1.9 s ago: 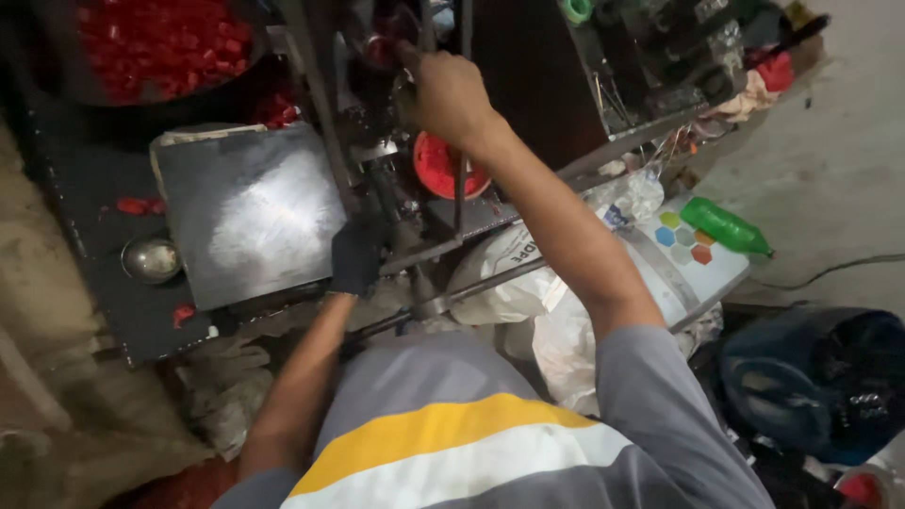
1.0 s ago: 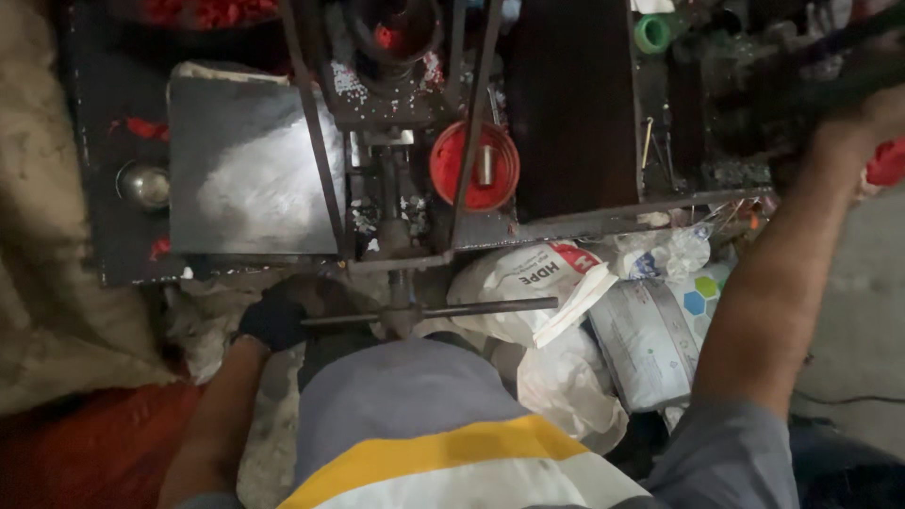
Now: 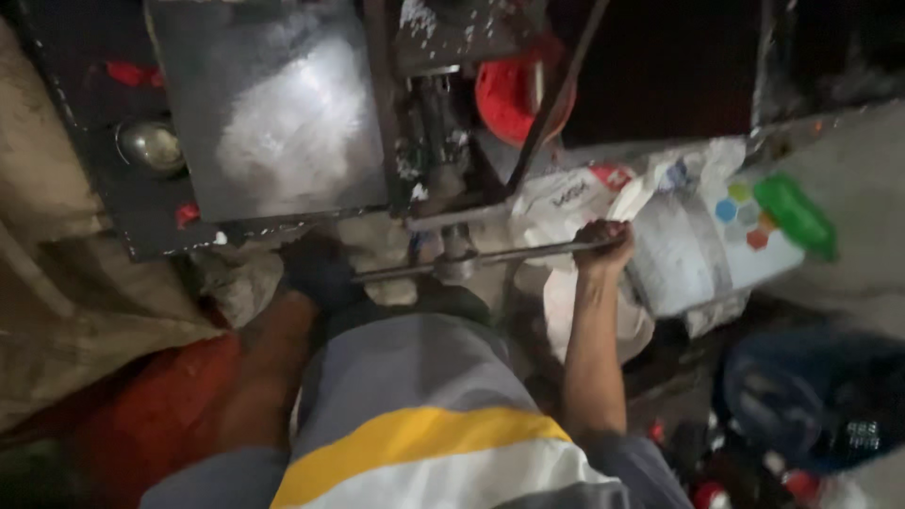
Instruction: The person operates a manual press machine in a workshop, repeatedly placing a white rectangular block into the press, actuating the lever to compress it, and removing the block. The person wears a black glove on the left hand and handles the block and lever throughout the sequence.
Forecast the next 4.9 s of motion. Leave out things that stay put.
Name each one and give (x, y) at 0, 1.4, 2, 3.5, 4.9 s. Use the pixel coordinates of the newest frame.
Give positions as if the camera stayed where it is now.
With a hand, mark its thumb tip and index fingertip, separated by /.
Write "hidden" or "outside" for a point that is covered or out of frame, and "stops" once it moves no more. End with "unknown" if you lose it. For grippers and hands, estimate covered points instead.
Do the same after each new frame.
metal mold half with guide pins: hidden hidden hidden (241, 116) (229, 85)
metal mold half with round cavity: (431, 72) (431, 72) hidden (251, 141) (234, 105)
left hand: (356, 284)/(349, 260) (348, 148)/(337, 126) (373, 109)/(358, 58) (298, 168)/(210, 110) (265, 133)/(239, 78)
right hand: (633, 220)/(620, 235) (449, 118)/(446, 122) (446, 88)/(447, 83) (511, 99)/(518, 95) (283, 173)/(299, 90)

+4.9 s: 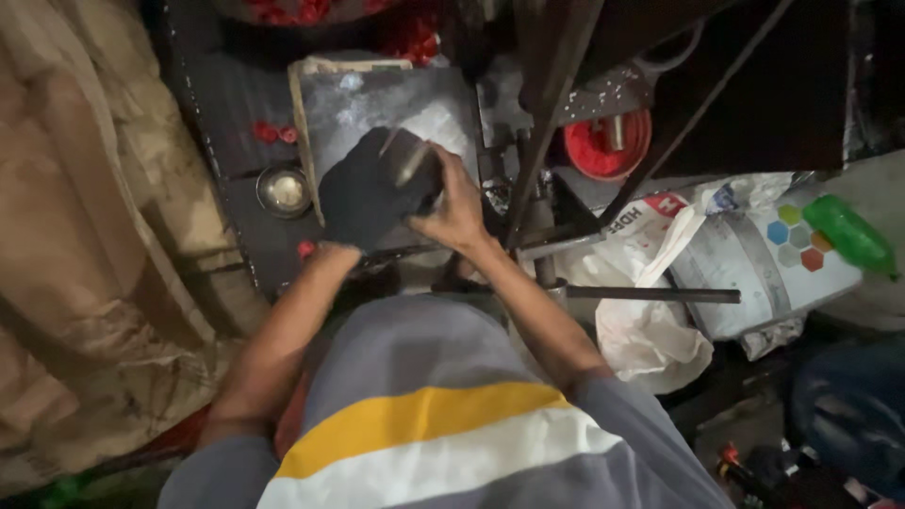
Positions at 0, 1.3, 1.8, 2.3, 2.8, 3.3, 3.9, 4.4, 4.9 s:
metal mold half with guide pins: (399, 153) (386, 184) (374, 183) (374, 183) (374, 183) (380, 172) (389, 171) (409, 161) (429, 151)
metal mold half with round cavity: (421, 173) (423, 219) (431, 216) (419, 220) (426, 230) (434, 217) (410, 184) (432, 208) (439, 175)
left hand: (413, 189)/(393, 144) (373, 141)/(354, 147) (364, 233)/(365, 219) (372, 241)/(374, 230) (340, 200)/(329, 183) (371, 159)/(362, 135) (412, 193)/(355, 131) (434, 224)/(416, 162) (443, 204)/(400, 138)
right hand: (414, 221)/(436, 150) (411, 239)/(437, 187) (425, 239)/(453, 198) (427, 200)/(427, 193) (421, 254)/(451, 203) (423, 240)/(453, 187) (412, 231)/(432, 192) (556, 219)/(561, 206) (546, 216)/(553, 204)

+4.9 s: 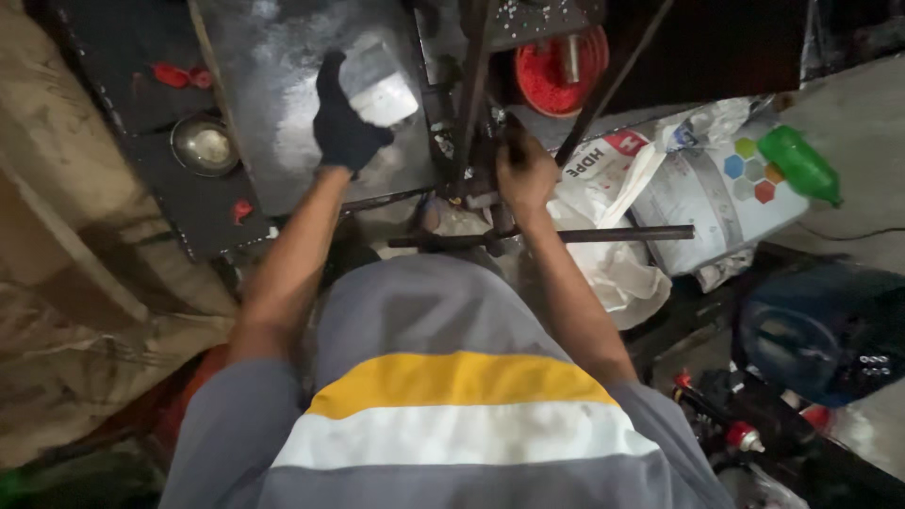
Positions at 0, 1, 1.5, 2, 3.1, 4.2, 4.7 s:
metal mold half with round cavity: (386, 102) (461, 37) (487, 49) stops
clamp screw with steel crossbar handle: (495, 240) (495, 240) (507, 243) (493, 243) (498, 242) (519, 243) (519, 243)
left hand: (392, 135)/(335, 55) (470, 39)/(448, 4) (358, 91)/(362, 78) (367, 247)/(366, 233) (389, 276)/(386, 265) (466, 129)/(471, 145) (467, 140)/(474, 149)
right hand: (505, 143)/(512, 130) (504, 133)/(510, 116) (525, 199)/(532, 189) (490, 204)/(468, 206) (645, 173)/(658, 196) outside outside

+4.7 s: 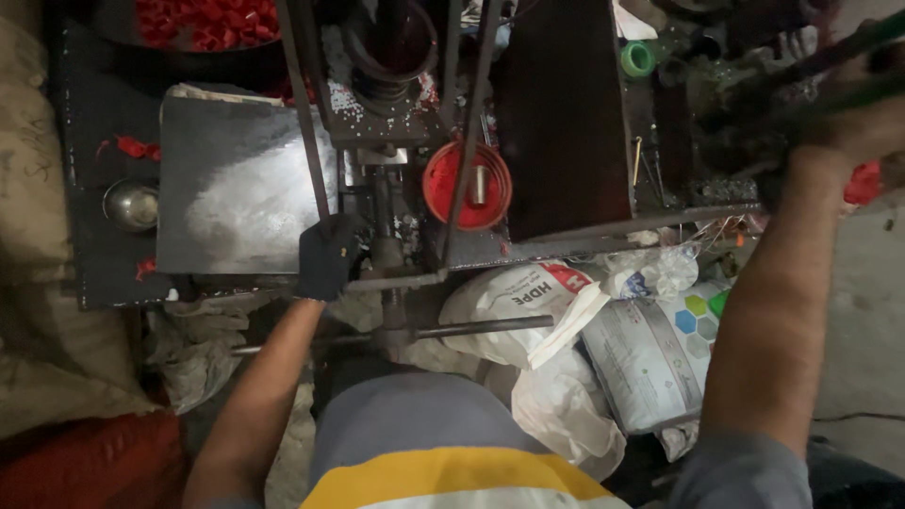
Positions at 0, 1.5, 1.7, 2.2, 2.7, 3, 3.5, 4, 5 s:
dark spoked press lever: (827, 92) (805, 116) (805, 120) (807, 119) (821, 87) (792, 78) (775, 98) hidden hidden
left hand: (349, 220)/(357, 230) (345, 217)/(354, 224) (345, 218)/(354, 224) (342, 213)/(350, 224) (345, 208)/(354, 218) (333, 217)/(330, 204) (293, 353)/(287, 317) (286, 317)/(275, 312) (191, 234)/(141, 204)
right hand: (863, 39)/(859, 48) (827, 84)/(827, 87) (824, 85)/(826, 87) (820, 94)/(827, 93) (823, 103)/(839, 96) (840, 144)/(843, 161) (844, 167)/(819, 176) (569, 293)/(554, 307) (245, 329)/(259, 324)

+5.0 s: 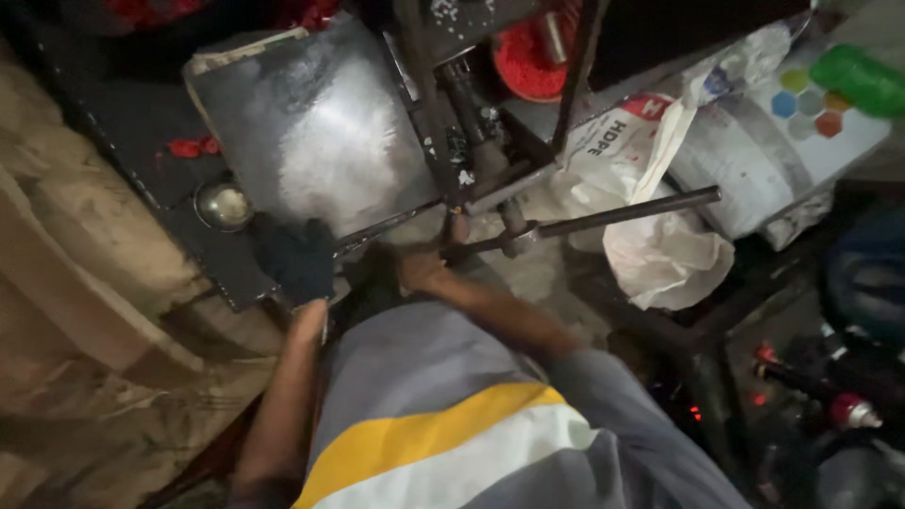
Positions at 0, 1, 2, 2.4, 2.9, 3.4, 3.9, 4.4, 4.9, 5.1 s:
metal mold half with guide pins: hidden hidden (307, 151) (268, 172) (286, 152) (264, 140) (299, 149) (276, 146) (285, 143) (283, 156)
metal mold half with round cavity: hidden hidden (341, 164) (277, 168) (282, 171) (256, 156) (305, 161) (290, 166) (357, 181) (358, 180)
red molded plastic cap: hidden hidden hidden hidden hidden hidden hidden (299, 152) (365, 181) (363, 179)
left hand: (319, 224)/(268, 214) (419, 92)/(384, 56) (357, 186)/(270, 155) (268, 200)/(263, 186) (291, 174)/(293, 176) (291, 176)/(231, 128) (319, 167)/(270, 128) (270, 120)/(254, 121) (246, 132)/(241, 125) (277, 191)/(269, 177)
right hand: (390, 285)/(396, 278) (469, 51)/(466, 47) (455, 155)/(452, 147) (304, 203)/(285, 134) (301, 188)/(291, 130) (319, 178)/(305, 109) (327, 188)/(331, 115) (304, 189)/(314, 112) (366, 213)/(381, 149) (365, 210)/(383, 151)

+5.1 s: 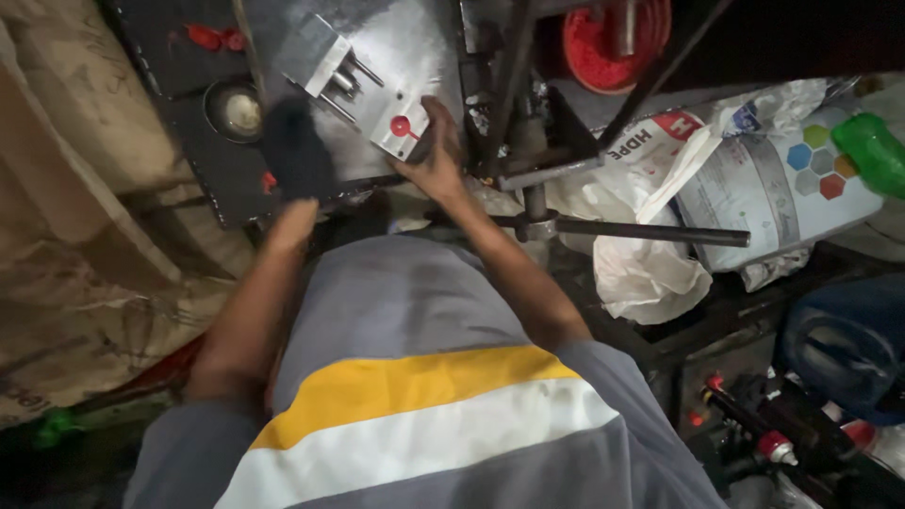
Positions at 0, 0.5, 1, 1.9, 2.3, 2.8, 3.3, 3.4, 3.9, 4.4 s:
metal mold half with guide pins: (328, 66) (328, 66) (328, 66) (328, 66) (340, 72) (341, 63) (353, 73) (355, 75) (367, 85) outside
metal mold half with round cavity: (403, 129) (396, 131) (393, 127) (392, 142) (402, 126) (365, 95) (392, 93) (397, 105) (387, 116) (441, 27)
left hand: (305, 114)/(300, 97) (401, 162)/(368, 122) (405, 159)/(365, 122) (296, 76)/(280, 52) (328, 48)/(315, 18) (357, 65)/(320, 13) (379, 97)/(356, 27) (391, 118)/(369, 48) (396, 143)/(338, 65) (453, 48)/outside
right hand: (393, 160)/(429, 102) (423, 137)/(421, 126) (402, 139)/(408, 133) (385, 169)/(411, 107) (397, 162)/(424, 97) (350, 123)/(381, 46) (530, 141)/(537, 128) (541, 133)/(548, 120) (531, 127)/(538, 114) (527, 132)/(531, 118)

